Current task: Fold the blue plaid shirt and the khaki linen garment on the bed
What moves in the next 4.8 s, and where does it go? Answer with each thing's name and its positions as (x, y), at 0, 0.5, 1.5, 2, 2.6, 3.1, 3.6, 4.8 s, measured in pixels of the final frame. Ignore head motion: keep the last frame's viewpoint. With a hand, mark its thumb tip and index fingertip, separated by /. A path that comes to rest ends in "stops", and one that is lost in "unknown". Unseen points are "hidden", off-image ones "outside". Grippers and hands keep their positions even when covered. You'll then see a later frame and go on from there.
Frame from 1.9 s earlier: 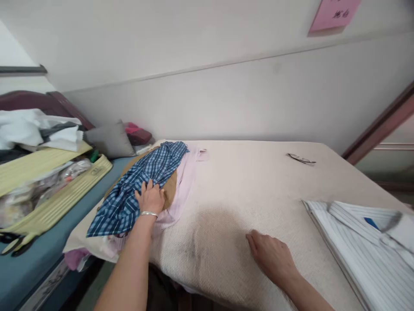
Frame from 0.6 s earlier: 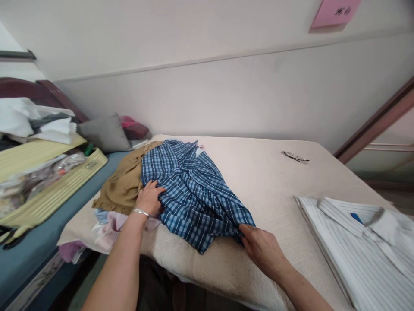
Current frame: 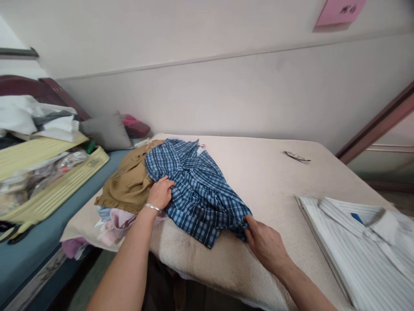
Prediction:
blue plaid shirt: (194, 192) (206, 213) (212, 203) (213, 204) (213, 202) stops
left hand: (167, 188)/(175, 186) (181, 206)/(181, 210) (193, 200)/(192, 201) (193, 201)/(201, 191) (200, 200)/(204, 200) (191, 202)/(197, 206) (204, 203)/(200, 202) (197, 225)/(199, 220)
right hand: (250, 228)/(246, 225) (257, 249)/(270, 257) (266, 220)/(266, 229) (263, 217)/(261, 214) (259, 222)/(257, 217) (264, 223)/(260, 222) (261, 219)/(260, 219) (244, 221)/(243, 228)

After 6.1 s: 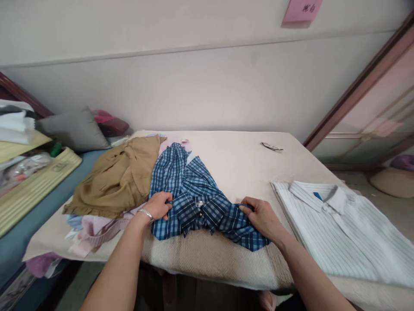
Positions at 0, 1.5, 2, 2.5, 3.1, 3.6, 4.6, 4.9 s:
blue plaid shirt: (195, 195) hidden (248, 204) (245, 36) (219, 179) (218, 183) (218, 194) (217, 190)

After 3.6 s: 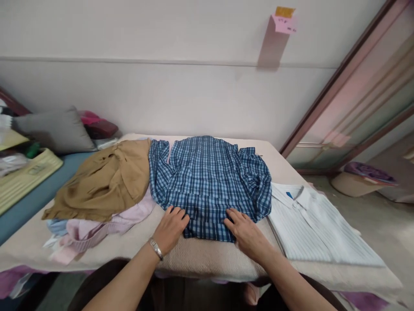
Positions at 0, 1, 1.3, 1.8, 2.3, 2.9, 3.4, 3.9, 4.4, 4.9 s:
blue plaid shirt: (207, 186) (207, 196) (206, 192) (205, 194) (196, 189) (203, 181) (196, 190) (199, 192) (198, 192) (204, 182)
left hand: (178, 223)/(187, 222) (164, 181)/(154, 181) (151, 182)/(149, 182) (150, 183)/(150, 181) (162, 194)/(162, 194) (162, 199)/(161, 200) (165, 200)/(163, 199) (164, 199)/(163, 199) (158, 193)/(156, 193) (145, 197)/(140, 193)
right hand: (241, 232)/(226, 224) (238, 252)/(235, 237) (240, 241)/(238, 241) (238, 249)/(238, 241) (182, 161)/(183, 164) (169, 151)/(171, 146) (215, 161)/(220, 158) (247, 167)/(250, 169) (227, 175)/(231, 171) (152, 157)/(159, 161)

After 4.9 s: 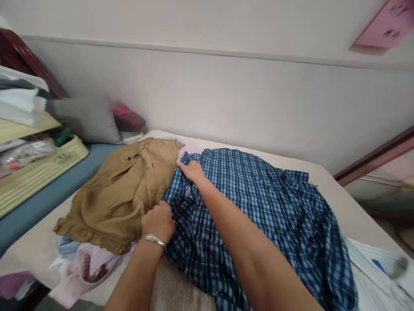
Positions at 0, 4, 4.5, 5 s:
blue plaid shirt: (249, 216) (253, 221) (270, 241) (271, 245)
left hand: (170, 219)/(164, 212) (242, 289)/(245, 281) (207, 283)/(203, 258) (207, 292)/(208, 260)
right hand: (181, 165)/(187, 169) (218, 163)/(216, 161) (285, 249)/(272, 232) (337, 221)/(335, 229)

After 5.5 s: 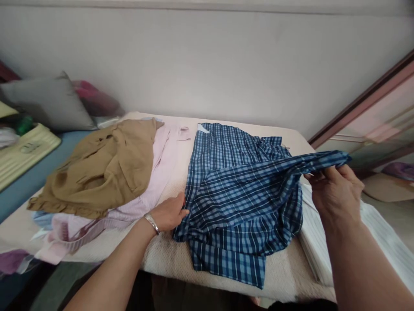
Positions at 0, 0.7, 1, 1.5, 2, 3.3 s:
left hand: (188, 210)/(184, 206) (180, 229)/(185, 221) (176, 230)/(179, 230) (185, 215)/(179, 219) (181, 209)/(179, 211) (192, 209)/(192, 208)
right hand: (317, 162)/(322, 167) (229, 237)/(224, 221) (234, 227)/(227, 227) (230, 230)/(225, 234) (225, 230)/(222, 235) (209, 233)/(217, 235)

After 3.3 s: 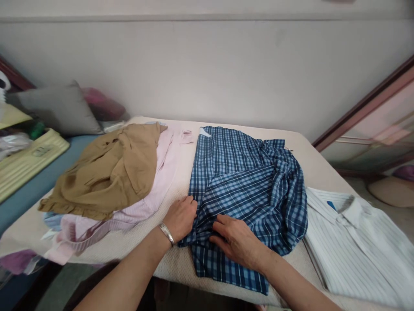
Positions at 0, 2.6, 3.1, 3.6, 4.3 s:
blue plaid shirt: (242, 199) (243, 189) (238, 186) (239, 185) (234, 193)
right hand: (212, 236)/(220, 239) (215, 138)/(216, 140) (198, 136)/(202, 132) (191, 148)/(197, 141) (215, 246)/(201, 235)

